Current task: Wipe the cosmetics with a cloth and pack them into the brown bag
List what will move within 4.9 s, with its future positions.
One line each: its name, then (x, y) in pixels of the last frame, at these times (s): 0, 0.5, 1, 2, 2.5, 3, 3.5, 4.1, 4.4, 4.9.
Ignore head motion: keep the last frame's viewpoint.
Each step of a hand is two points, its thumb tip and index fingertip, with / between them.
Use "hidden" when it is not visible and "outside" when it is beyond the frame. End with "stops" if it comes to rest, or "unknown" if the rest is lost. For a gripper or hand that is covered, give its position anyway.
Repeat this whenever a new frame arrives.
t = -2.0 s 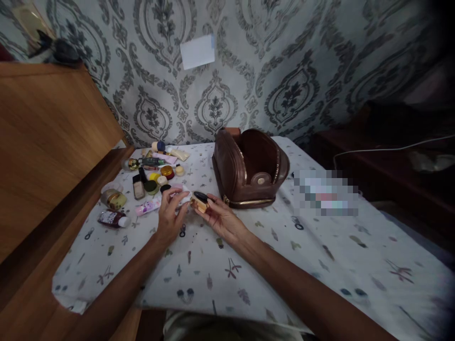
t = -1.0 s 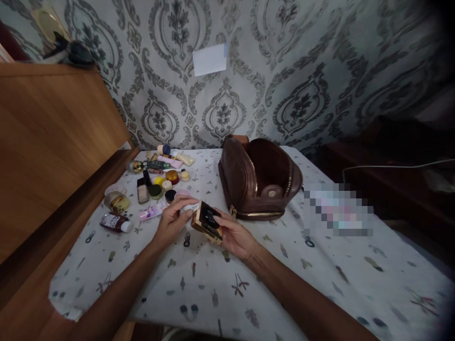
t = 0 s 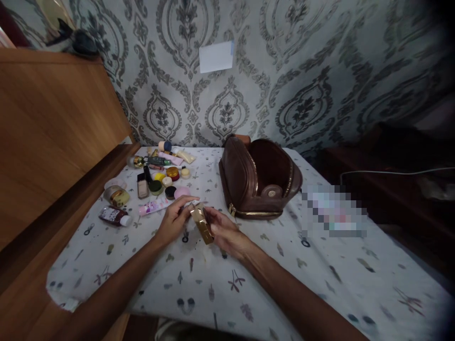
white wiping cloth: (189, 205) hidden hidden (189, 204) (196, 218) (192, 209) (196, 218) (186, 207) (182, 202) (183, 202)
square gold compact with glitter lid: (202, 224) (197, 224) (200, 218) (214, 203) (218, 203) (210, 210) (207, 221) (210, 209) (201, 206) (200, 206)
left hand: (193, 204)/(200, 200) (200, 218)/(203, 207) (194, 210)/(197, 202) (194, 209)/(193, 193) (198, 212)/(199, 206) (194, 210)/(199, 204) (197, 219)/(208, 213) (202, 218)/(204, 206) (189, 201)/(190, 193) (193, 206)/(188, 188)
right hand: (211, 225)/(201, 210) (204, 219)/(208, 207) (192, 235)/(201, 205) (215, 211)/(211, 202) (211, 212)/(221, 191) (206, 218)/(211, 192) (203, 225)/(203, 200) (221, 203)/(207, 207) (213, 207)/(212, 210) (209, 212)/(208, 209)

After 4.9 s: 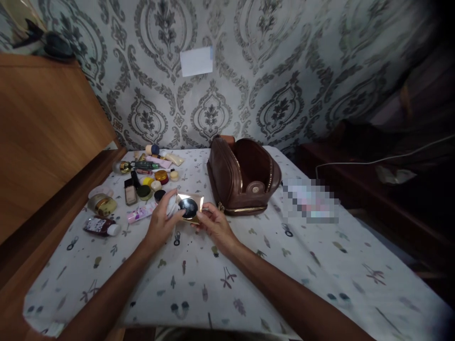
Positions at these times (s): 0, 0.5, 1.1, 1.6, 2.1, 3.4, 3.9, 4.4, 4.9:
white wiping cloth: (172, 205) (172, 210) (178, 216) (179, 214) (178, 209) (182, 217) stops
square gold compact with glitter lid: (189, 207) (189, 207) (198, 211) (209, 202) hidden hidden hidden hidden hidden
left hand: (182, 208)/(177, 190) (184, 208)/(181, 198) (181, 218)/(188, 212) (182, 216)/(186, 201) (179, 214)/(181, 202) (181, 220)/(187, 216) (180, 220)/(188, 213) unknown
right hand: (198, 212)/(197, 210) (202, 210)/(197, 203) (213, 200)/(198, 196) (214, 202)/(214, 181) unknown

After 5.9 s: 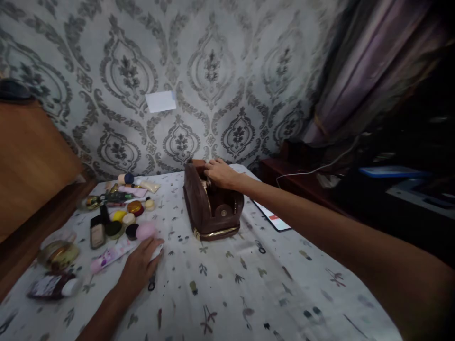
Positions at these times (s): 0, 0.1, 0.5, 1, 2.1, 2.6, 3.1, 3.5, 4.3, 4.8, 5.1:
white wiping cloth: (156, 252) (157, 250) (157, 250) (151, 246) (51, 242) (148, 249) (154, 250) (157, 260) (149, 245) (154, 251) (156, 252)
round jar with gold lid: (59, 255) (59, 255) (59, 255) (59, 255) hidden (163, 266) (168, 259) (173, 259) (168, 252) (174, 255) (172, 261)
left hand: (159, 252)/(163, 242) (159, 251)/(164, 243) (158, 253)/(163, 244) (152, 250)/(157, 240) (64, 236)/(53, 232) (156, 257)/(162, 247) (159, 255)/(164, 235) (166, 263)/(174, 251) (151, 244)/(152, 253) (159, 264)/(172, 251) (162, 265)/(173, 248)
right hand: (210, 177)/(207, 177) (209, 184)/(209, 186) (217, 185)/(214, 187) (212, 177)/(208, 181) (139, 273)/(135, 269) (152, 278)/(150, 242) (155, 272)/(158, 249) (154, 273)/(156, 251) (151, 271)/(159, 247) (156, 265)/(161, 248) (153, 274)/(158, 248)

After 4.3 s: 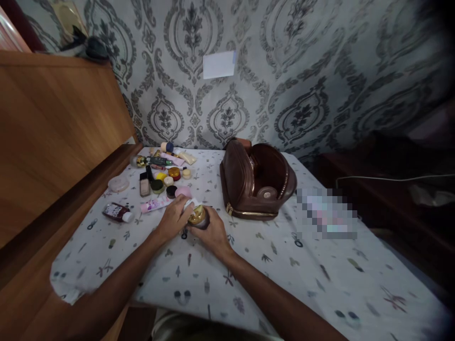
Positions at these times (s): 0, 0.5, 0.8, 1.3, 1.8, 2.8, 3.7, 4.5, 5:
white wiping cloth: (191, 204) (196, 210) (197, 211) hidden hidden (185, 220) (201, 215) (191, 208) (189, 208)
round jar with gold lid: (199, 217) (204, 221) (202, 224) (190, 225) (203, 213) (190, 227) (203, 221) (204, 211) (200, 214)
left hand: (193, 204)/(192, 211) (200, 221)/(211, 214) (202, 222)/(211, 212) (196, 208)/(199, 204) (201, 218)/(205, 198) (191, 198)/(197, 200) (205, 215)/(197, 197) (198, 202)/(196, 191) (192, 203)/(190, 194)
right hand: (189, 225)/(197, 209) (193, 222)/(198, 210) (190, 227)/(196, 209) (183, 239)/(190, 208) (194, 222)/(203, 208) (182, 242)/(189, 210) (204, 209)/(202, 202) (212, 201)/(201, 195) (202, 207)/(200, 207)

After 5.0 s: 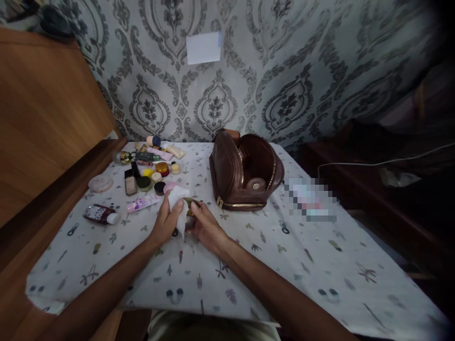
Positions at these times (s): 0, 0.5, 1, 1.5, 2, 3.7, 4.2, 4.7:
white wiping cloth: (178, 205) (176, 200) (174, 196) (179, 197) (169, 196) (185, 220) (191, 207) (186, 199)
left hand: (180, 199)/(178, 190) (177, 193)/(182, 189) (178, 193)/(180, 188) (187, 207)/(183, 189) (175, 211)/(172, 195) (189, 209)/(186, 209) (195, 207)/(196, 207) (189, 207)/(191, 196)
right hand: (191, 203)/(189, 203) (197, 199)/(192, 198) (195, 198)/(189, 199) (199, 193)/(181, 202) (193, 207)/(193, 201) (233, 165)/(236, 161) (242, 163)/(239, 165) (245, 146)/(244, 154)

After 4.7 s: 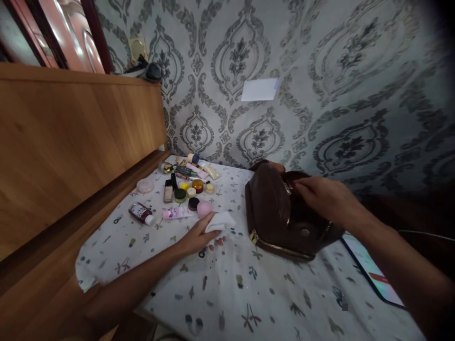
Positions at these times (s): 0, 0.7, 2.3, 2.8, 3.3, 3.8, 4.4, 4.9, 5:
white wiping cloth: (221, 223) (151, 195) (154, 173) (233, 243) (228, 241) (216, 250) (215, 235) (211, 230) (213, 231)
round pink compact: (145, 186) (145, 186) hidden hidden (226, 239) (217, 237) (218, 241) (220, 235) (222, 235)
left hand: (225, 232)/(226, 221) (157, 199)/(151, 197) (159, 174)/(156, 171) (231, 249)/(237, 228) (231, 241)/(235, 221) (224, 239)/(229, 231) (225, 232)/(225, 226) (219, 219)/(220, 217) (216, 217)/(221, 217)
right hand: (295, 185)/(293, 193) (214, 245)/(208, 247) (220, 251)/(212, 248) (236, 237)/(229, 227) (223, 247)/(230, 225) (217, 258)/(224, 224) (213, 258)/(221, 227) (217, 250)/(222, 227) (219, 250)/(222, 225)

